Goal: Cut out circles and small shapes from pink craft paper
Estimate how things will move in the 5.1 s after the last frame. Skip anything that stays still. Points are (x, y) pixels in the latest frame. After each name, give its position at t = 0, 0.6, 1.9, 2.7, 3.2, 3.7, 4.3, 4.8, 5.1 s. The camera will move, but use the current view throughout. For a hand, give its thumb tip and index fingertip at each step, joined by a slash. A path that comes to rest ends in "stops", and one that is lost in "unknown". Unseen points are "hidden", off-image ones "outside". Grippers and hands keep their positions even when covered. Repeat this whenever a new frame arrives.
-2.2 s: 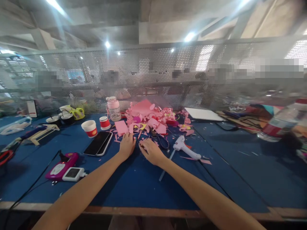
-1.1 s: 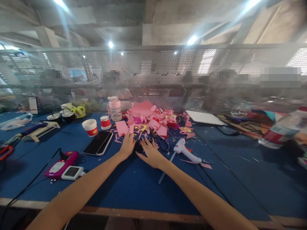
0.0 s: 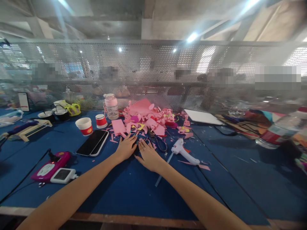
pink paper sheet: (118, 127) (118, 127) hidden (128, 129) (132, 129) (127, 131) (116, 120) (117, 129) (117, 128)
left hand: (136, 144)/(138, 138) (135, 143)/(137, 135) (114, 120)/(119, 115) (120, 122)/(127, 117) (125, 124)/(133, 115) (120, 124)/(128, 120) (116, 119)/(115, 116) (115, 130)/(121, 119) (124, 138)/(127, 129)
right hand: (135, 156)/(137, 144) (135, 156)/(137, 144) (136, 155)/(138, 143) (138, 146)/(143, 132) (139, 144)/(149, 128) (140, 146)/(145, 131) (140, 148)/(141, 136) stops

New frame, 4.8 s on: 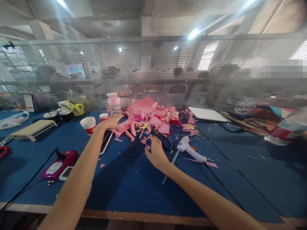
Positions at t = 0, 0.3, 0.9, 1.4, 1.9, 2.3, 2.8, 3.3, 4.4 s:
short thin stick: hidden hidden hidden hidden hidden (137, 125) (139, 126) (152, 131) (162, 139)
left hand: (119, 129)/(125, 117) (128, 137)/(131, 128) (132, 140)/(134, 136) (136, 140)/(132, 139) (137, 137)/(137, 135) (138, 131)/(141, 123) (138, 131)/(140, 124) (150, 135)/(149, 130) (145, 145)/(142, 142)
right hand: (148, 146)/(148, 136) (148, 146)/(147, 137) (150, 145)/(148, 140) (149, 145)/(148, 141) (149, 146)/(146, 143) (149, 146)/(147, 142) (148, 146)/(147, 143) (156, 137)/(151, 141) (159, 134)/(157, 142)

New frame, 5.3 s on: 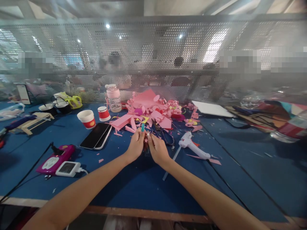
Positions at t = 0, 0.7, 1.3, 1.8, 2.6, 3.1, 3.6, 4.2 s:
short thin stick: (146, 132) (149, 131) (151, 131) (150, 131) (149, 134) (155, 131) (160, 134) hidden
left hand: (145, 129)/(146, 135) (148, 131)/(146, 134) (149, 134)/(147, 141) (147, 134)/(147, 140) (149, 136)/(150, 138) (152, 140)/(155, 132) (149, 136)/(147, 130) (136, 134)/(132, 135)
right hand: (148, 136)/(148, 143) (151, 137)/(152, 145) (153, 135)/(152, 142) (151, 134)/(150, 142) (151, 138)/(149, 143) (155, 137)/(153, 143) (158, 130)/(154, 136) (152, 132)/(153, 137)

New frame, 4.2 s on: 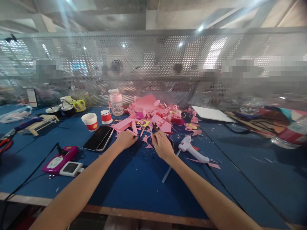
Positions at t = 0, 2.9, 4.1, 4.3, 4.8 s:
long thin wooden stick: hidden hidden (139, 122) (141, 119) (136, 129)
left hand: (137, 137)/(133, 138) (147, 112)/(148, 112) (142, 123)/(141, 123) (142, 125)/(141, 125) (146, 130)/(143, 131)
right hand: (153, 135)/(153, 140) (152, 144)/(149, 136) (160, 139)/(164, 135) (161, 140)/(165, 135) (160, 141)/(163, 135)

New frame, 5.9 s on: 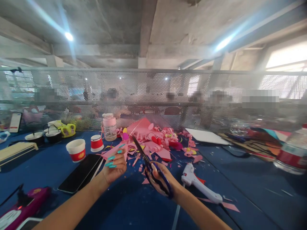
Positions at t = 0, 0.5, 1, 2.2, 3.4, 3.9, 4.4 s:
blue-handled scissors: (148, 162) (149, 166) (152, 165) (153, 166) (151, 166) stops
long thin wooden stick: (126, 141) (121, 157) (131, 151) (129, 148) stops
left hand: (123, 150)/(118, 153) (126, 153)/(122, 153) (132, 154)/(129, 143) (126, 149)/(128, 147) (129, 148)/(130, 146) (129, 148)/(131, 147) (130, 148)/(132, 147)
right hand: (153, 167)/(147, 171) (146, 167)/(150, 174) (150, 160)/(152, 175) (148, 161)/(150, 173) (146, 163)/(152, 180) (146, 162)/(151, 179) (146, 163)/(150, 180)

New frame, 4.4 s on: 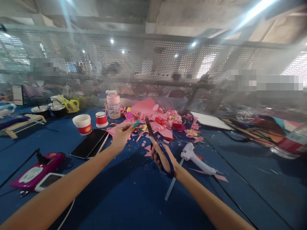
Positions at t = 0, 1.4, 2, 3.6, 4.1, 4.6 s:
long thin wooden stick: (136, 126) (137, 127) (138, 129) (141, 132) (142, 133) (139, 132)
left hand: (136, 125)/(139, 124) (137, 126)/(139, 125) (135, 125)/(138, 124) (139, 128)/(142, 129) (140, 129)/(142, 129) (136, 128)/(139, 128)

